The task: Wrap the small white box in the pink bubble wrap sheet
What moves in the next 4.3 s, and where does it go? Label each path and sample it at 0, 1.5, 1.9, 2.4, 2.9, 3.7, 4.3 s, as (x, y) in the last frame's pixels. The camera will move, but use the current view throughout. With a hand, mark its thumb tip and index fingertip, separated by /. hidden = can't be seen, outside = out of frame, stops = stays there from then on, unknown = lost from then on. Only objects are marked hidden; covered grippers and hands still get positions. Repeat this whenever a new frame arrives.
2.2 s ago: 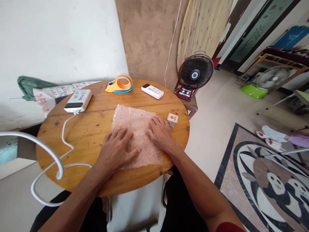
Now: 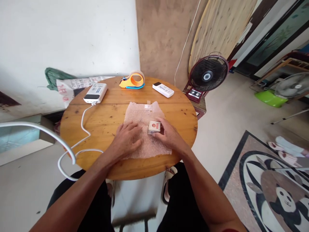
small white box: (154, 128) (148, 129) (148, 129) (148, 129) (148, 129) (151, 128) (149, 132)
pink bubble wrap sheet: (146, 129) (146, 129) (146, 129) (146, 129) (144, 126) (146, 120) (143, 122)
left hand: (141, 139)/(143, 129) (143, 141)/(143, 124) (143, 140)/(142, 124) (143, 149)/(143, 141) (137, 144)/(138, 146) (147, 128)/(145, 128) (146, 129)/(143, 133)
right hand: (155, 133)/(154, 121) (152, 136)/(148, 123) (152, 137)/(150, 120) (158, 135)/(156, 124) (152, 156)/(156, 143) (157, 126)/(155, 127) (156, 128)/(156, 130)

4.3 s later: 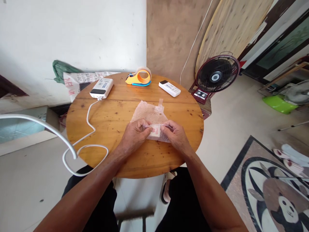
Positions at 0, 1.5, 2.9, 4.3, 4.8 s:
left hand: (152, 129)/(149, 131) (150, 126)/(151, 122) (138, 127)/(135, 122) (150, 133)/(155, 132) (151, 133)/(154, 137)
right hand: (162, 128)/(162, 130) (157, 135)/(152, 132) (157, 136)/(148, 130) (157, 134)/(153, 122) (162, 137)/(160, 123)

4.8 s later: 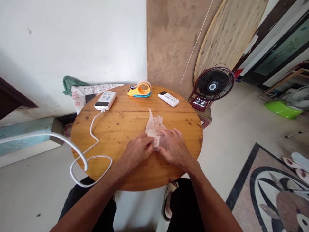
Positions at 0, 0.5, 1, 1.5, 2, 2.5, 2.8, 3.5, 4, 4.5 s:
pink bubble wrap sheet: (154, 130) (160, 134) (161, 134) (159, 134) (158, 132) (156, 131) (156, 131) (154, 129) (154, 128) (154, 127)
left hand: (150, 144)/(153, 148) (150, 143)/(155, 144) (150, 144)/(157, 145) (150, 145)/(160, 142) (151, 145)/(160, 144) (152, 143)/(156, 146) (152, 144)/(157, 146) (152, 145)/(157, 148) (152, 145)/(157, 146) (154, 140)/(153, 143)
right hand: (160, 147)/(158, 134) (168, 141)/(166, 136) (169, 142)/(169, 143) (168, 143)/(170, 144) (162, 137)/(165, 128) (160, 133)/(164, 125) (159, 133)/(163, 124) (160, 135)/(159, 124) (158, 145)/(154, 129) (158, 145)/(153, 129)

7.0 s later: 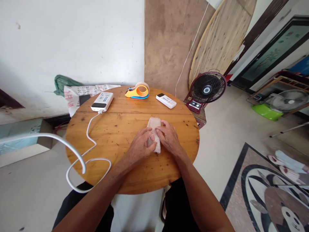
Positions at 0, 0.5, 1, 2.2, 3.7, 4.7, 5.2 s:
pink bubble wrap sheet: (154, 133) (154, 133) (154, 131) (154, 133) (152, 149) (154, 150) (152, 147)
left hand: (153, 143)/(153, 141) (154, 142)/(158, 138) (154, 143)/(160, 139) (152, 142)/(152, 135) (152, 145)/(151, 141) (153, 149)/(154, 145) (151, 142)/(151, 146)
right hand: (158, 130)/(155, 130) (161, 128)/(160, 124) (155, 125)/(156, 125) (156, 128)/(158, 130) (156, 152)/(152, 146) (159, 149)/(154, 147) (152, 154)/(150, 141)

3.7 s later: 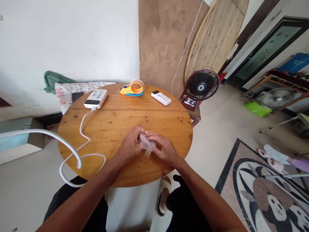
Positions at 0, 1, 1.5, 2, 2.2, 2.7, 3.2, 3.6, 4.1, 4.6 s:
left hand: (147, 140)/(146, 136) (147, 144)/(148, 140) (145, 137)/(146, 141) (147, 142)/(154, 136) (147, 141)/(152, 135) (147, 140)/(152, 134) (147, 139)/(149, 135) (148, 139)/(148, 133) (148, 140)/(150, 136) (148, 140)/(149, 135)

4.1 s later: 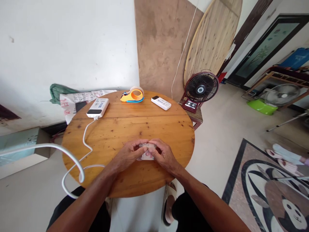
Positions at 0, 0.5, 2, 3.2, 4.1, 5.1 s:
small white box: (148, 153) (148, 154) (148, 154) (144, 149) stops
left hand: (149, 148)/(151, 142) (148, 147)/(150, 142) (150, 150)/(153, 144) (142, 141)/(145, 148) (141, 141)/(147, 142) (134, 136)/(134, 129)
right hand: (150, 149)/(147, 144) (150, 149)/(147, 145) (152, 144)/(148, 145) (150, 152)/(144, 147) (149, 153)/(146, 144) (148, 155)/(145, 145)

